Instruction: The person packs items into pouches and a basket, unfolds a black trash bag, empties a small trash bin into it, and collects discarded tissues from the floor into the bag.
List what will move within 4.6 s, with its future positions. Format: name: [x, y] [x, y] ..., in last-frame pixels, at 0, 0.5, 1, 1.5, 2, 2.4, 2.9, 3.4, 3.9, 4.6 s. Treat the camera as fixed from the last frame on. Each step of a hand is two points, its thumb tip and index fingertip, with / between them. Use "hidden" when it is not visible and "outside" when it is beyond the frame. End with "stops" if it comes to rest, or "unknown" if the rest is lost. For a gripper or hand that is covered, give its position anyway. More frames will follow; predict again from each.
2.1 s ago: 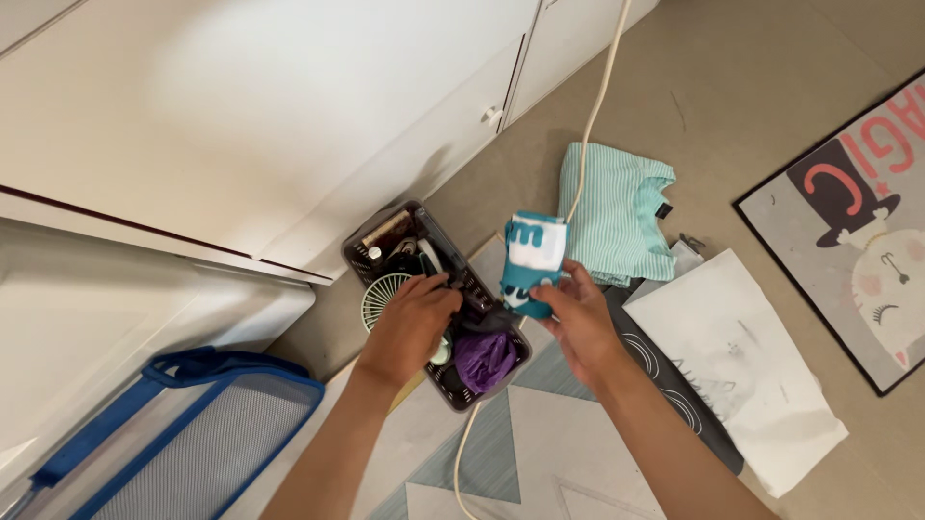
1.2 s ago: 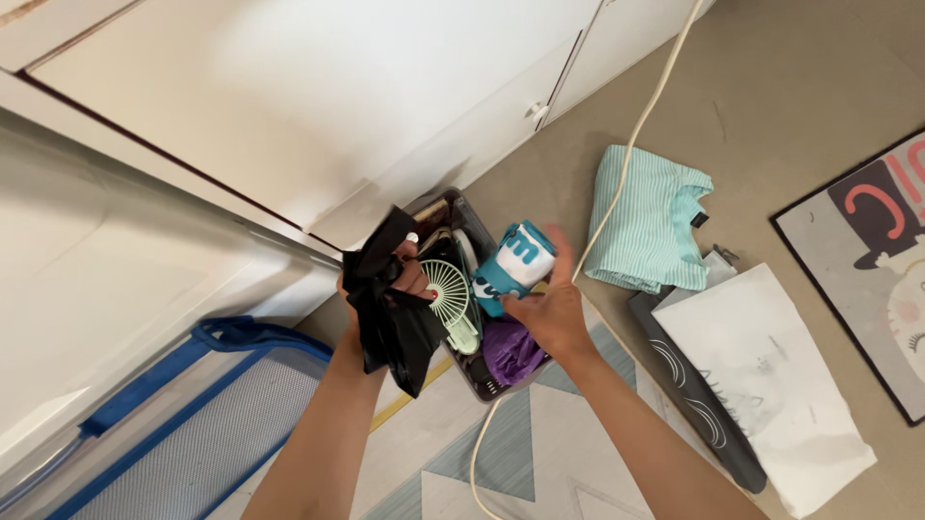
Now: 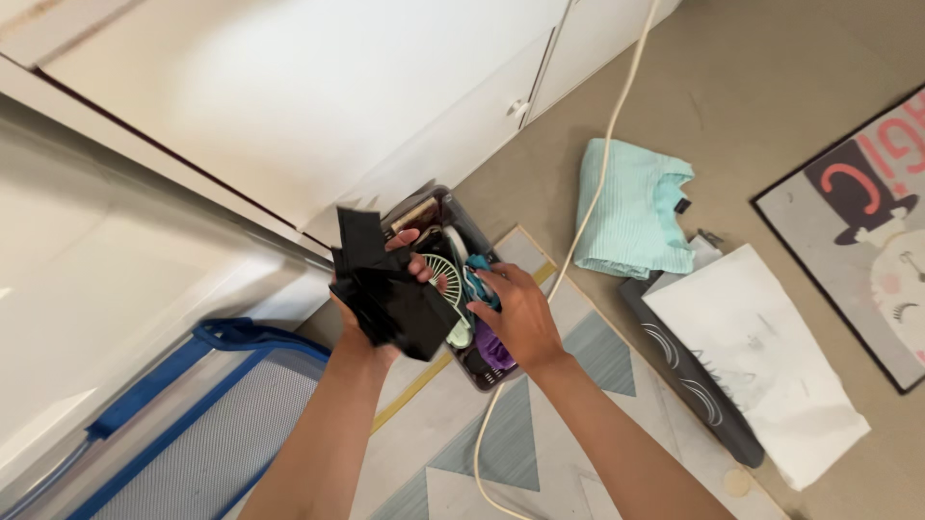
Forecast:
teal and white patterned cloth: [481, 280] [480, 310] [478, 353] stops
black trash bag: [387, 289] [500, 315] outside hidden hidden hidden hidden hidden hidden hidden
left hand: [327, 250]/[411, 233] [450, 215]/[533, 206] outside/[910, 186] unknown
right hand: [474, 306]/[482, 274] [530, 317]/[558, 255] outside unknown

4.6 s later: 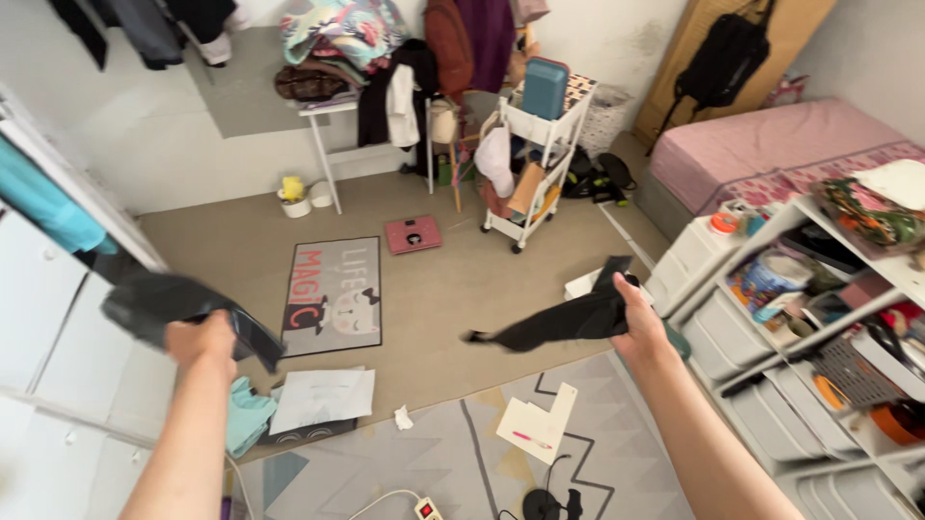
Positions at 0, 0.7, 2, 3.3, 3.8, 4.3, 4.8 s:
black trash bag: [181, 311] [359, 450] [323, 474] [283, 417] [328, 448] [295, 505] [247, 497]
folded black plastic bag: [564, 318] [440, 337] [411, 368] [433, 364] [419, 356] [361, 378] [330, 371]
left hand: [221, 312]/[209, 319] [416, 369]/[394, 322] [364, 365]/[361, 373] [401, 381]/[398, 348] [383, 328]/[380, 349] [307, 339]/[324, 350] [259, 385]/[269, 365]
right hand: [622, 273]/[612, 273] [445, 276]/[440, 286] [446, 335]/[439, 337] [429, 324]/[456, 328] [468, 297]/[478, 281] [405, 344]/[388, 375] [376, 352]/[369, 340]

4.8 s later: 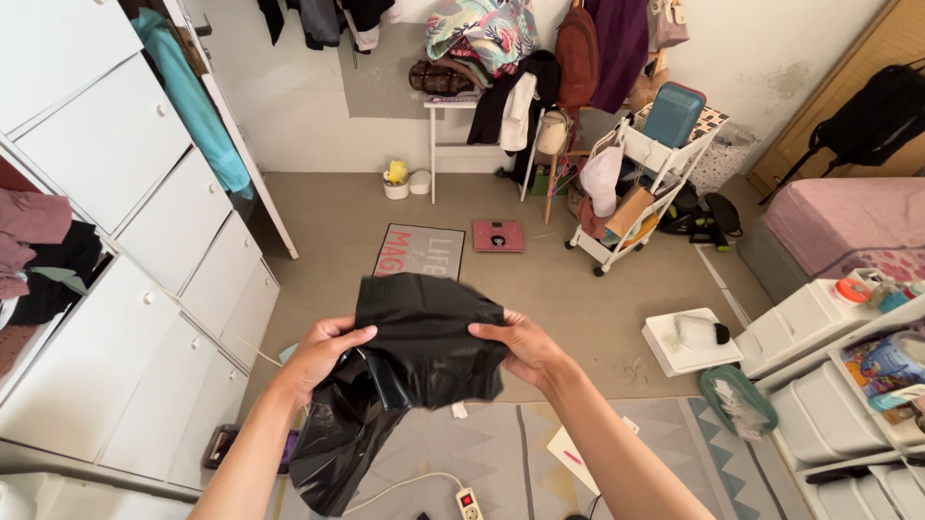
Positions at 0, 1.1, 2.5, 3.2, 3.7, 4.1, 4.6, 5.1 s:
black trash bag: [344, 433] [305, 395] [324, 465] [295, 485] [291, 480] stops
folded black plastic bag: [431, 339] [401, 338] [329, 372] [267, 395] [243, 426] [246, 436] stops
left hand: [371, 336]/[378, 321] [337, 279]/[364, 289] [253, 468]/[263, 466] [244, 482]/[253, 478] [244, 474]/[250, 468] [244, 471]/[251, 464] [239, 471]/[246, 464] [237, 469]/[246, 464]
right hand: [476, 332]/[469, 319] [417, 330]/[414, 328] [344, 375]/[349, 375] [280, 399]/[283, 394] [264, 425]/[251, 430] [252, 428]/[250, 435] [270, 425]/[254, 433] [274, 429]/[252, 431]

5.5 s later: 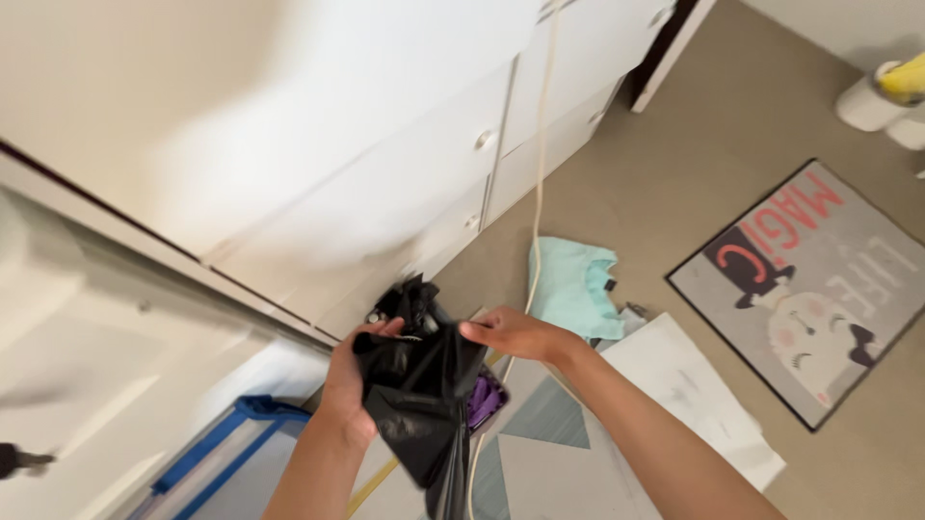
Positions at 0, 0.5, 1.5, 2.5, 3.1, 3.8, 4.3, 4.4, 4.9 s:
black trash bag: [426, 404] [551, 352] hidden hidden hidden hidden hidden hidden hidden
left hand: [379, 324]/[399, 322] [468, 296]/[432, 286] unknown
right hand: [460, 321]/[477, 346] [656, 309]/[628, 308] unknown

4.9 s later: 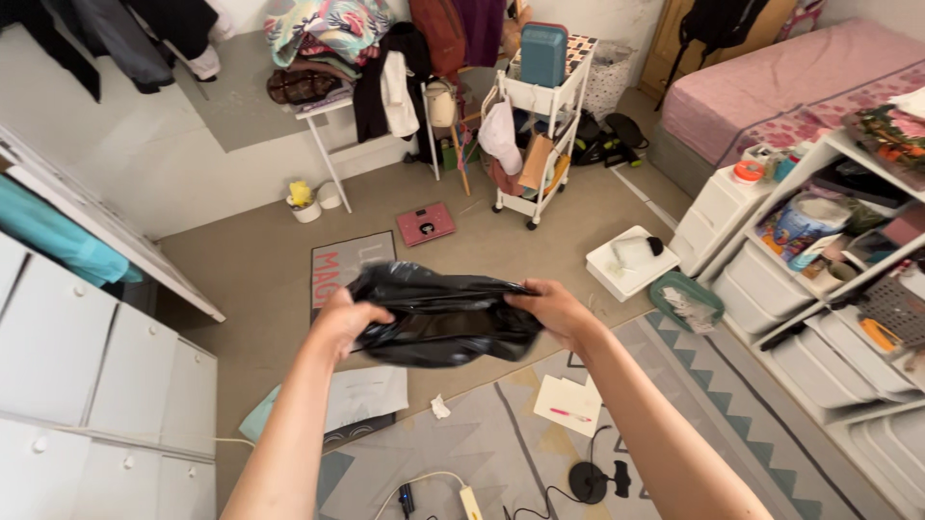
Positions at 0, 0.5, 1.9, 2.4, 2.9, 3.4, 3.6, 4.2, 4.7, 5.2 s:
black trash bag: [444, 318] [473, 280] [416, 167] [369, 133] [317, 128] [271, 149] [274, 166] [281, 213] [273, 225] [277, 217]
yellow wrapper and paper trash: [301, 194] [301, 194] [301, 194] [301, 194] [301, 194] [301, 194] [301, 194] [301, 194] [325, 203] [315, 188]
left hand: [390, 310]/[386, 287] [380, 265]/[392, 260] [362, 166]/[367, 167] [331, 150]/[324, 140] [294, 148]/[281, 149] [263, 171]/[250, 166] [257, 182]/[255, 176] [266, 227]/[256, 227] [270, 237]/[262, 240] [272, 231]/[264, 228]
right hand: [506, 296]/[502, 295] [557, 262]/[551, 256] [468, 161]/[464, 143] [415, 128]/[408, 112] [352, 109]/[338, 108] [294, 136]/[282, 115] [297, 158]/[291, 139] [317, 189]/[319, 189] [329, 206]/[333, 209] [318, 194]/[323, 197]

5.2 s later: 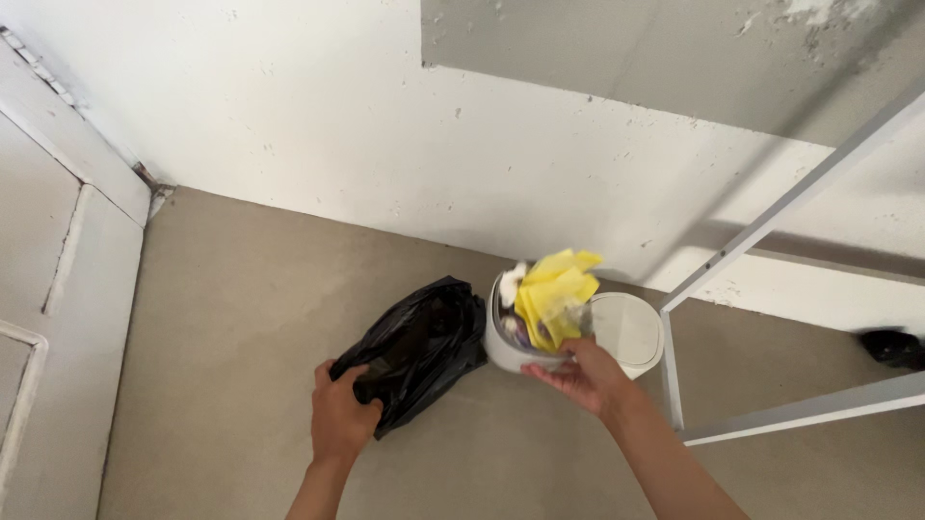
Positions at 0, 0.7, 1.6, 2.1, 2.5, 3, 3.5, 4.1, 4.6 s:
black trash bag: [413, 351] [429, 359] [443, 390] [454, 385] [469, 371] [484, 340] [488, 324] [491, 330] [486, 359]
small white trash bin: [532, 326] [485, 319] [476, 329] [489, 327] [477, 324] [477, 331] [479, 321] [488, 326] [485, 347]
yellow wrapper and paper trash: [551, 296] [483, 288] [425, 331] [448, 350] [440, 354] [443, 380] hidden hidden hidden
left hand: [378, 405]/[365, 370] [410, 369]/[396, 318] [422, 390]/[408, 328] [422, 401]/[444, 353] [431, 385]/[434, 384] [440, 400]/[438, 364] [429, 369]/[419, 340] [443, 377]/[428, 352] [437, 380]/[428, 349]
right hand: [561, 349]/[560, 339] [511, 334]/[539, 310] [459, 376]/[523, 313] [474, 377]/[538, 310] [472, 385]/[521, 302] [482, 390]/[487, 323] [489, 390]/[518, 312] [506, 399]/[519, 319] [495, 421]/[540, 330]

